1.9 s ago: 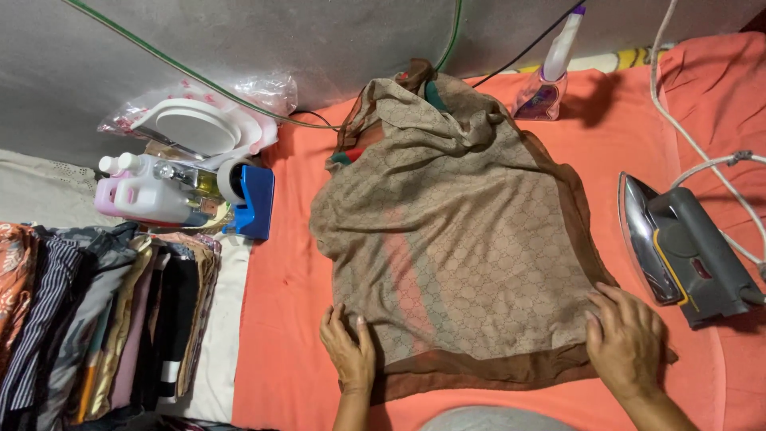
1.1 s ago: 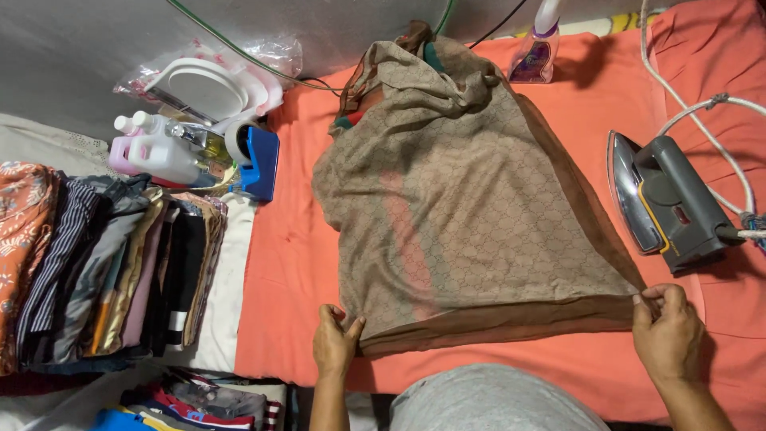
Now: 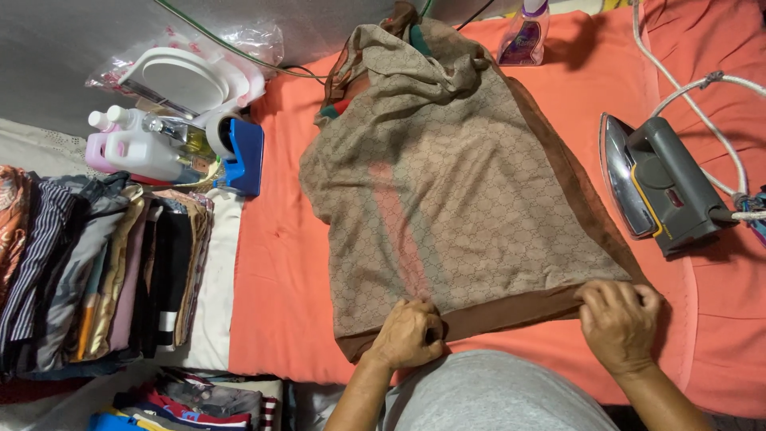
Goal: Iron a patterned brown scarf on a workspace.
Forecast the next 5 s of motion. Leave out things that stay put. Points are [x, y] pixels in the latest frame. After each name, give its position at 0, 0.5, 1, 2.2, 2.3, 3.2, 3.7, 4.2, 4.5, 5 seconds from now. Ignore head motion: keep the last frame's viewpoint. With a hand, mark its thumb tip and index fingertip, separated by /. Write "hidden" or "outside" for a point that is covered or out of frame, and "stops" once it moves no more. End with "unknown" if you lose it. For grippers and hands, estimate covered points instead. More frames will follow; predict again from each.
brown patterned scarf: [455, 192] [454, 191] [450, 188] [450, 188] [450, 188] [437, 191] [443, 183] [416, 195] [417, 186] [419, 186]
gray electric iron with white cord: [658, 186] [658, 186] [657, 182] [592, 173] [581, 183] [584, 287] [545, 297] [491, 288] [458, 288] [433, 286]
left hand: [438, 344]/[436, 336] [477, 304]/[468, 282] [498, 315]/[492, 258] [497, 317]/[475, 238] [496, 317]/[474, 238] [336, 322]/[323, 334] [346, 335]/[331, 330] [334, 364]/[315, 306] [334, 360]/[333, 322] [341, 334]/[331, 341]
right hand: [583, 304]/[580, 297] [569, 286]/[567, 271] [629, 158]/[666, 136] [550, 152]/[590, 136] [546, 167]/[585, 151] [532, 303]/[568, 290] [497, 313]/[526, 296] [446, 319]/[463, 291] [419, 326]/[424, 296] [387, 319]/[395, 290]

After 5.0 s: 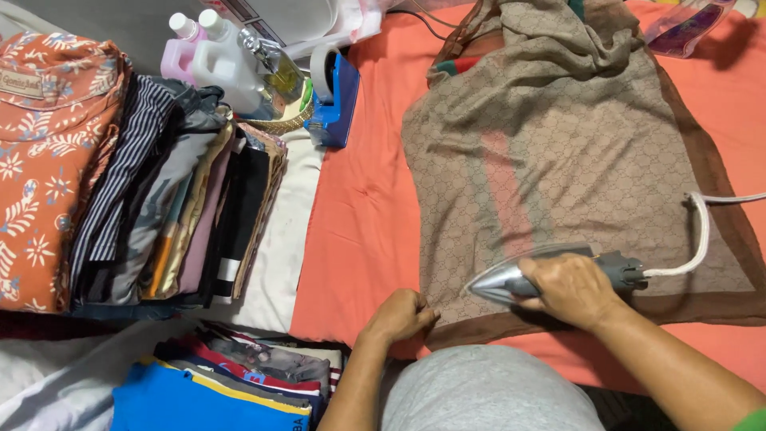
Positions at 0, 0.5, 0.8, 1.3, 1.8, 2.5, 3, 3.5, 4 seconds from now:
brown patterned scarf: [563, 168] [559, 159] [557, 162] [563, 162] [568, 160] [550, 141] [554, 142] [550, 151] [533, 167]
gray electric iron with white cord: [551, 279] [537, 243] [545, 194] [563, 179] [550, 162] [527, 153] [516, 141] [534, 110] [526, 121]
left hand: [436, 314]/[421, 319] [437, 311]/[421, 315] [420, 246]/[411, 249] [418, 107]/[416, 97] [436, 84]/[429, 95] [411, 73]/[419, 66] [482, 105]/[480, 87] outside [414, 143]/[392, 145]
right hand: [515, 305]/[530, 276] [496, 252]/[515, 232] [503, 188]/[533, 180] [520, 174]/[542, 165] [506, 164]/[537, 154] [493, 167]/[508, 151] [474, 152]/[493, 135] [494, 105]/[522, 95] [486, 119]/[515, 107]

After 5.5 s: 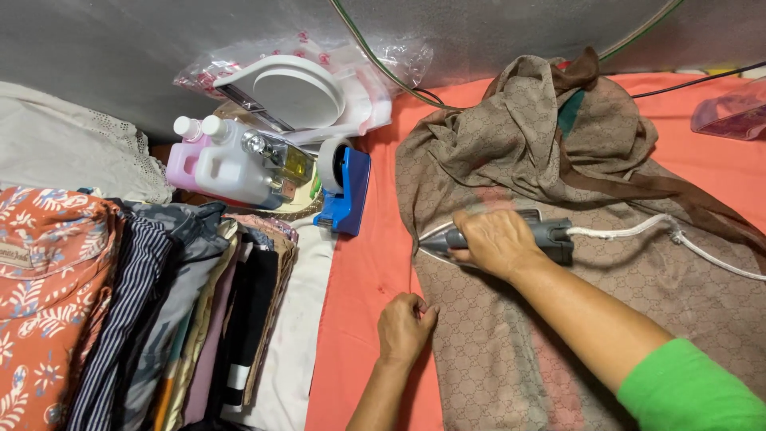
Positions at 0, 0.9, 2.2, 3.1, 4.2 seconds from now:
brown patterned scarf: [557, 257] [566, 263] [565, 259] [563, 281] [563, 281]
gray electric iron with white cord: [497, 239] [587, 330] [563, 319] [694, 355] [739, 263]
left hand: [438, 308]/[421, 315] [429, 307]/[420, 312] [434, 305]/[422, 305] [512, 320]/[496, 278] [513, 321]/[499, 280]
right hand: [453, 250]/[468, 225] [543, 323]/[559, 306] [514, 316]/[542, 305] [639, 336]/[682, 325] [684, 247]/[722, 227]

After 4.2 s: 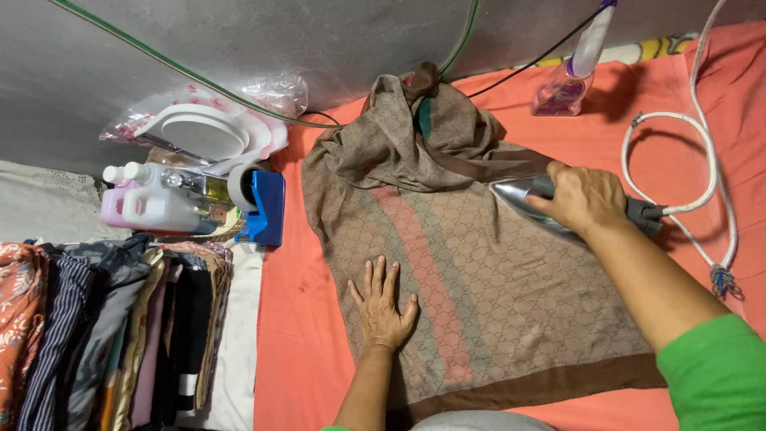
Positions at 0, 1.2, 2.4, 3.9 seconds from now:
gray electric iron with white cord: [572, 207] [662, 363] [540, 384] [637, 231]
left hand: [414, 297]/[396, 263] [415, 304]/[398, 270] [373, 374]/[358, 368] [417, 303]/[407, 282]
right hand: [528, 203]/[557, 180] [615, 382]/[635, 353] [508, 425]/[508, 389] [589, 209]/[632, 187]

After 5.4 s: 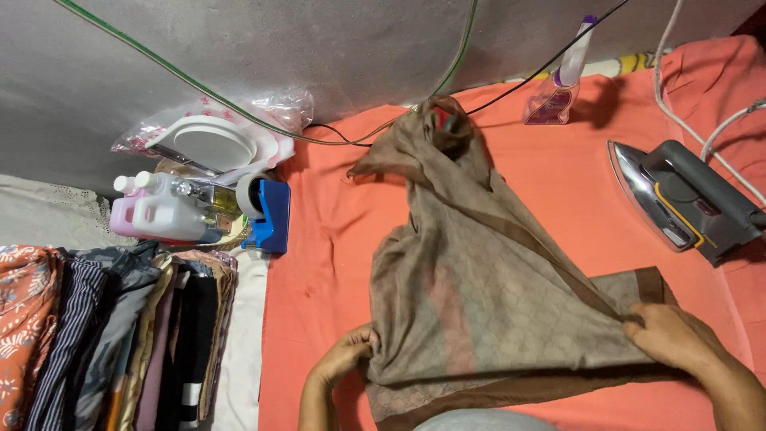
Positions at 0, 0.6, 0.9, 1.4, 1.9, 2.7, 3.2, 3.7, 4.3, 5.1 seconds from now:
brown patterned scarf: [479, 287] [469, 291] [463, 280] [473, 278] [462, 278] [463, 263] [464, 252] [466, 250] [465, 245] [471, 235]
left hand: [368, 344]/[373, 344] [393, 339]/[386, 338] [393, 339]/[386, 337] [391, 336]/[384, 335] [389, 333]/[385, 332] [340, 178]/[338, 174] [324, 174]/[313, 156] [321, 204]/[301, 190] [339, 188]/[346, 182] [378, 219]/[372, 212]
right hand: [626, 322]/[631, 311] [433, 225]/[440, 201] [414, 189]/[417, 180] [531, 172]/[498, 193] [367, 226]/[381, 213] [518, 125]/[524, 123] [454, 184]/[454, 178] [493, 177]/[499, 172] [447, 185]/[437, 179] [556, 92]/[547, 79]

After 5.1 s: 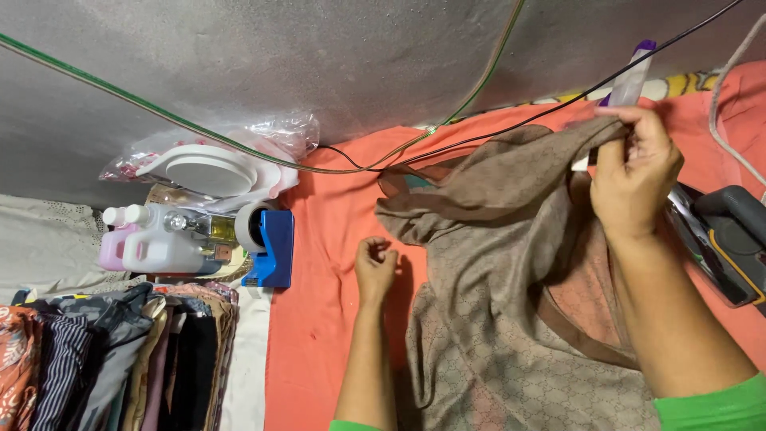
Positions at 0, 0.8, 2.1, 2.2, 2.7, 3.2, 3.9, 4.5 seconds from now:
brown patterned scarf: [503, 293] [515, 294] [488, 279] [486, 279] [482, 289] [482, 306] [484, 297] [487, 298]
left hand: [393, 250]/[385, 241] [382, 282]/[383, 287] [355, 249]/[339, 237] [357, 272]/[346, 283] [329, 315]/[335, 315] [362, 361]/[349, 340] [539, 244]/[544, 243] [504, 198]/[509, 191]
right hand: [611, 132]/[601, 117] [621, 257]/[625, 251] [550, 184]/[546, 170] [593, 214]/[594, 205] [608, 297]/[631, 294] [611, 392]/[625, 357] [628, 371]/[647, 347] [640, 373]/[644, 355]

